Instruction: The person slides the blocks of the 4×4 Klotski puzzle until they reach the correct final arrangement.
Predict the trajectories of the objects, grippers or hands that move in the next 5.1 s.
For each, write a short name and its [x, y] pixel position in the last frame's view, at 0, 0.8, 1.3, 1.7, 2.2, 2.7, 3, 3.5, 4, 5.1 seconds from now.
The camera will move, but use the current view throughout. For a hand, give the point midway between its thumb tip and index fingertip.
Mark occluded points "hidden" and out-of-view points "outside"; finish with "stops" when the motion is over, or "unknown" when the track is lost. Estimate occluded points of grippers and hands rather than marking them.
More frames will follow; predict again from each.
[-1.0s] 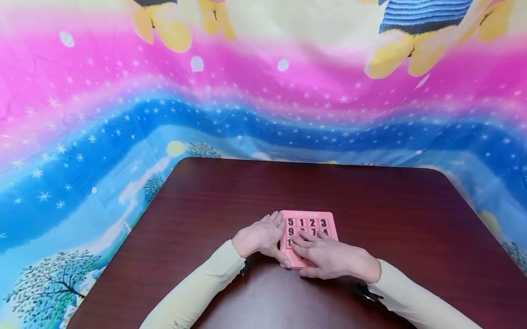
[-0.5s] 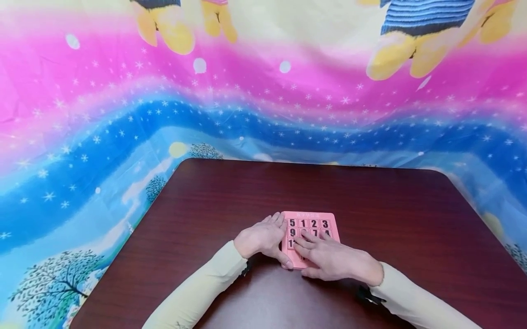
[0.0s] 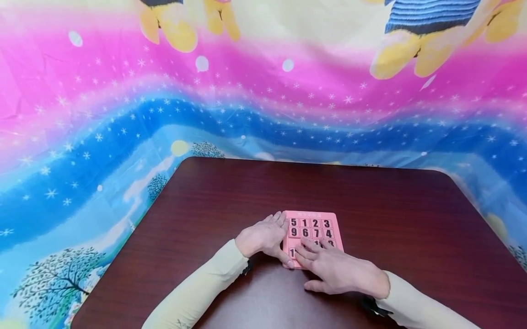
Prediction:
pink number 9 tile: [294, 232] [294, 233] [295, 238] [294, 242] stops
pink number 5 tile: [294, 222] [294, 222] [294, 222] [294, 222] [294, 222] [294, 223] [295, 233] stops
pink number 1 tile: [305, 223] [305, 223] [305, 223] [305, 223] [305, 223] [305, 223] [305, 223] [305, 223] [299, 223] [294, 223]
right hand: [301, 271] [300, 244] [299, 252] [300, 257] [298, 235] [298, 235] [299, 243] [308, 233] [301, 235] [322, 238]

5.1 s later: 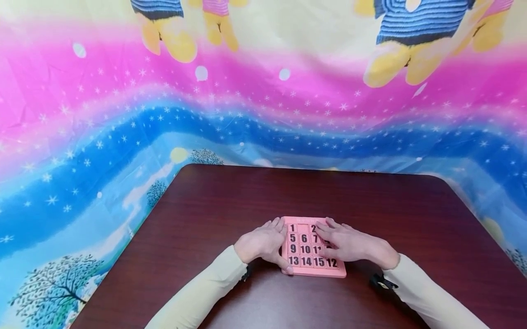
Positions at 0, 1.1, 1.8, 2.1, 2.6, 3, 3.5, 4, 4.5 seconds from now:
pink number 2 tile: [314, 228] [303, 228] stops
pink number 3 tile: [324, 228] [324, 228] [316, 229] stops
pink number 4 tile: hidden [326, 239] [326, 239] [326, 239] [326, 238] [325, 230] stops
pink number 8 tile: hidden [329, 249] [329, 249] [329, 249] [329, 249] [329, 249] [329, 249] [329, 249] [327, 239]
right hand: [320, 242] [332, 240] [324, 241] [322, 241] [331, 252] [330, 245] [331, 249] [333, 266] [331, 255]

